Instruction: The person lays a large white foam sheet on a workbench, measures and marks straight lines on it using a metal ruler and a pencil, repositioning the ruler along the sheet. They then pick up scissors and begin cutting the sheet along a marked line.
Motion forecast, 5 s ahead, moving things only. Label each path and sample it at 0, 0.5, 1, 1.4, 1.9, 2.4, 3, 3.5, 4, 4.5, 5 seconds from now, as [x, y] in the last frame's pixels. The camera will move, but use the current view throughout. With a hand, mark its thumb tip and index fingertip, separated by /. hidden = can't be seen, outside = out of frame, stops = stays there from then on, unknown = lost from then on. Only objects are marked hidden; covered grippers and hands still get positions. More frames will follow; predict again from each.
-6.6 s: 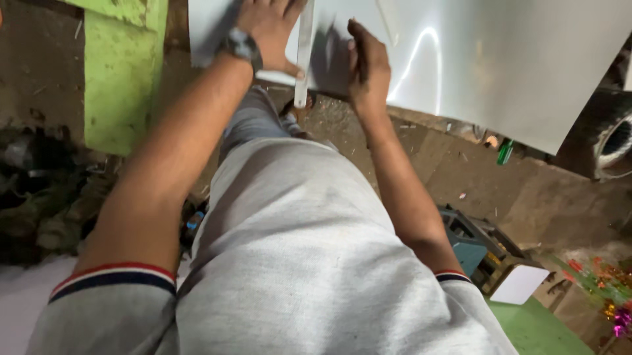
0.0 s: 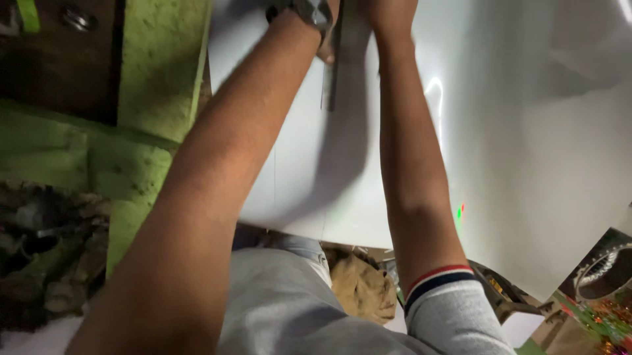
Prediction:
large white sheet: [434, 128] [434, 128] [434, 128] [434, 128] [434, 128] [412, 129] [430, 121] [435, 118] [430, 131] [395, 182] [341, 181]
pencil: hidden [359, 7] [389, 225] [327, 219] [239, 223] [228, 232] [261, 209] [277, 181] [274, 186] [268, 197] [267, 191]

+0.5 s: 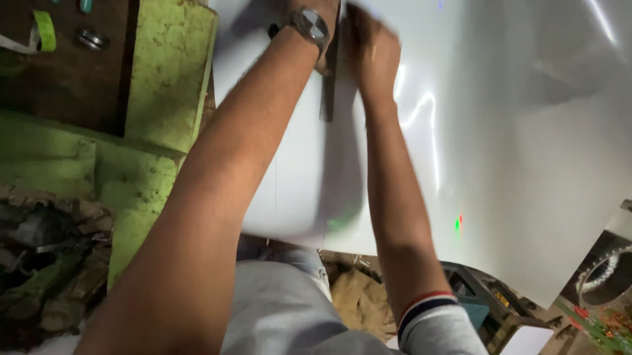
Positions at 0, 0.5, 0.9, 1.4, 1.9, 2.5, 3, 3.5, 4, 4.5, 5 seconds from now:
large white sheet: [434, 128] [434, 128] [434, 128] [434, 128] [409, 136] [426, 129] [431, 126] [426, 138] [394, 189] [341, 189] [419, 163]
pencil: [354, 25] [388, 232] [327, 226] [240, 232] [230, 241] [263, 218] [278, 190] [275, 195] [269, 206] [268, 201] [276, 198]
right hand: [349, 26]/[352, 17] [371, 237]/[367, 241] [325, 263]/[331, 251] [434, 256]/[425, 253] [430, 255]/[432, 240] [411, 205]/[416, 194] [400, 191]/[400, 175] [408, 190]/[406, 171] [444, 231]/[449, 208] [451, 217]/[471, 202] [466, 205]/[475, 199]

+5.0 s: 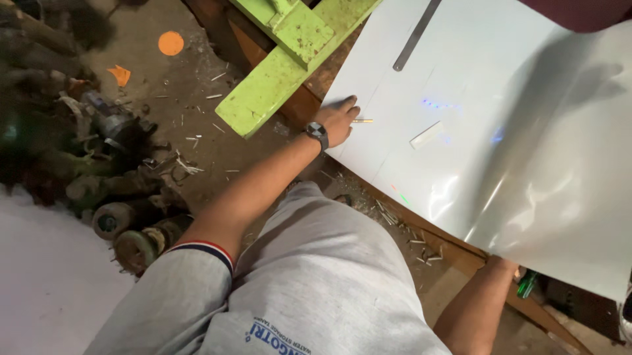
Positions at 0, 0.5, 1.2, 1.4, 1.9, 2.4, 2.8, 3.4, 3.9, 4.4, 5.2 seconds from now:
large white sheet: [489, 128] [469, 122] [469, 122] [469, 122] [469, 122] [469, 122] [469, 122] [456, 179] [445, 187] stops
pencil: [361, 121] [362, 121] [345, 140] [334, 143] [394, 146] [371, 104] [356, 75] [342, 161] [348, 159] stops
brass-handled scissors: hidden [514, 295] [428, 191] [408, 183] [408, 203] [430, 235] [426, 227] [370, 242] [365, 206] [363, 207] [375, 190]
small folded white strip: [427, 135] [427, 135] [427, 135] [427, 135] [427, 135] [413, 96] [376, 91] hidden hidden hidden hidden
left hand: [347, 128]/[356, 107] [352, 129]/[358, 112] [339, 145]/[342, 138] [329, 148]/[332, 142] [385, 135]/[403, 128] [414, 113]/[415, 83] [373, 108]/[362, 99] [364, 171]/[358, 176] [372, 171]/[365, 175] stops
right hand: [512, 206]/[520, 209] [523, 289]/[533, 296] [435, 215]/[445, 206] [408, 209]/[409, 201] [390, 219]/[384, 225] [409, 250]/[401, 252] [399, 249]/[396, 252] [364, 263]/[361, 268] [352, 227]/[343, 235] [348, 225]/[341, 236] [360, 208]/[355, 219]

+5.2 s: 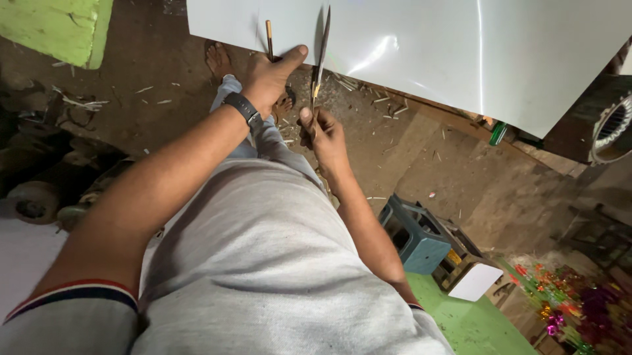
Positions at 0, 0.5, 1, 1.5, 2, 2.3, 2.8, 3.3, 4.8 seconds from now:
large white sheet: [405, 49] [413, 43] [417, 35] [421, 28] [424, 15] [429, 13] [442, 10] outside outside
pencil: [270, 40] [268, 43] [268, 42] [268, 41] [263, 40] [261, 42] [259, 44] [260, 50] [255, 69]
brass-handled scissors: [317, 81] [322, 61] [326, 36] [328, 19] outside outside outside outside outside
left hand: [304, 52]/[303, 57] [303, 53]/[305, 59] [301, 54]/[303, 63] [300, 53]/[302, 66] [301, 52]/[299, 69] [299, 54]/[298, 69] [296, 56]/[293, 73] [299, 62]/[292, 80] [290, 75]/[290, 89]
right hand: [305, 112]/[304, 126] [311, 86]/[307, 103] [316, 56]/[307, 79] [315, 38]/[308, 60] [317, 7]/[311, 34] outside/[313, 18] outside outside outside

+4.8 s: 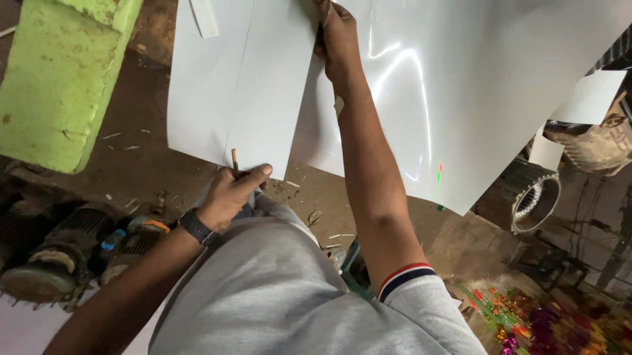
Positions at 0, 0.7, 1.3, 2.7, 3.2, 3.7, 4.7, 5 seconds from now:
large white sheet: [434, 84] [439, 81] [442, 75] [443, 67] [441, 67] [427, 78] [375, 138] [363, 144]
pencil: [235, 164] [228, 164] [223, 165] [220, 168] [218, 169] [235, 129] [279, 132] [265, 144]
brass-handled scissors: [325, 14] outside hidden hidden hidden outside [377, 112] [376, 108]
left hand: [267, 170]/[267, 178] [261, 170]/[258, 182] [255, 173]/[255, 184] [250, 177]/[246, 195] [249, 177]/[243, 196] [260, 136]/[255, 130] [319, 134]/[306, 121] [307, 153]/[284, 127]
right hand: outside/[307, 10] outside outside unknown

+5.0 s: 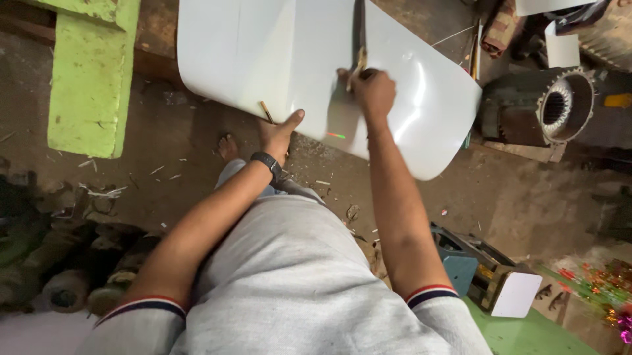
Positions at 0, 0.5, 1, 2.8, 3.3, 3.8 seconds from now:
large white sheet: [355, 89] [341, 91] [227, 138] hidden hidden hidden
long white sheet panel: [222, 49] [222, 49] [268, 8] outside outside outside
pencil: [266, 111] [260, 117] [161, 164] hidden hidden hidden
brass-handled scissors: [360, 54] [360, 16] [360, 16] [360, 16] [360, 16] hidden
left hand: [304, 109]/[280, 94] [293, 118]/[285, 113] [185, 154]/[181, 154] unknown
right hand: [343, 66]/[357, 78] [256, 53]/[252, 18] [262, 22]/outside [245, 21]/outside [235, 23]/outside [241, 31]/outside

